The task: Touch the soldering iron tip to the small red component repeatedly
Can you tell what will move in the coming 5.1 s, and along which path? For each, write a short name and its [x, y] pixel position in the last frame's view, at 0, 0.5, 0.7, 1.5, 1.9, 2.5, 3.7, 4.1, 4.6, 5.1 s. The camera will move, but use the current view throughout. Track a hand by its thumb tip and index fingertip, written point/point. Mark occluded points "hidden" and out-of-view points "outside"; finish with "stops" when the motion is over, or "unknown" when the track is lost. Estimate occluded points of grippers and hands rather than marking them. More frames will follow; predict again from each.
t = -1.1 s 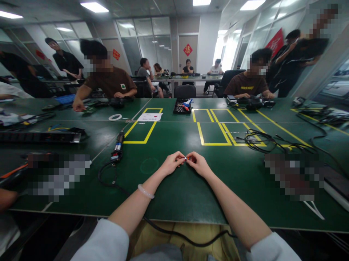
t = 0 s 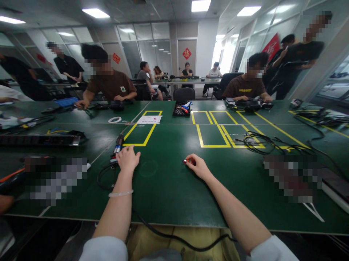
black and blue corded soldering iron: [118, 147] [118, 149] [121, 148] [180, 148] [183, 150] [184, 149] [117, 147] [116, 150] stops
left hand: [138, 152]/[133, 146] [125, 157]/[117, 155] [130, 156]/[120, 154] [184, 164]/[180, 152] [186, 165]/[183, 151] [186, 161]/[183, 148] [120, 153]/[116, 154] [179, 157]/[178, 157] [186, 159]/[184, 163] [185, 162]/[183, 164]

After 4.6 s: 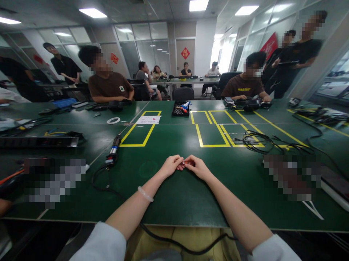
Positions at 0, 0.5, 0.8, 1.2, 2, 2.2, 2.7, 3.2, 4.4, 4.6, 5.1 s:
left hand: [185, 159]/[183, 163] [184, 162]/[182, 164] [184, 164]/[183, 163] [185, 166]/[183, 163] [185, 164]/[184, 162] [185, 164]/[184, 162] [186, 164]/[185, 162] [184, 165]/[184, 162] [183, 167]/[183, 163] [173, 162]/[174, 155] [120, 161]/[112, 155]

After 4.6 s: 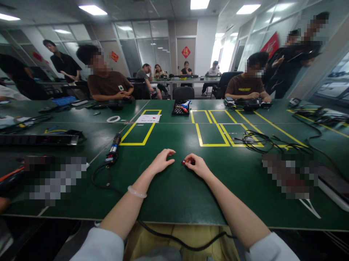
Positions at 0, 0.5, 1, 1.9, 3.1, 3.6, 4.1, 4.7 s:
black and blue corded soldering iron: [114, 149] [115, 147] [126, 147] [179, 147] [181, 148] [153, 144] [120, 146] [120, 147]
left hand: [173, 160]/[174, 153] [120, 158]/[112, 153] [135, 155]/[125, 150] [182, 162]/[178, 149] [185, 160]/[180, 148] [154, 154]/[149, 147] [122, 153]/[115, 152] [179, 158]/[179, 157]
right hand: [186, 164]/[185, 161] [187, 164]/[186, 162] [188, 163]/[187, 162] [189, 161]/[188, 160] [190, 160]/[186, 160] [192, 160]/[188, 160] [192, 160]/[188, 161] [189, 161]/[187, 158]

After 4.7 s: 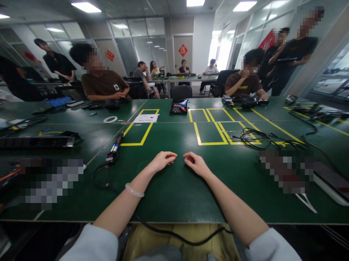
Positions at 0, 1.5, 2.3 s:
left hand: [175, 158]/[176, 157] [180, 165]/[179, 160] [183, 163]/[182, 161]

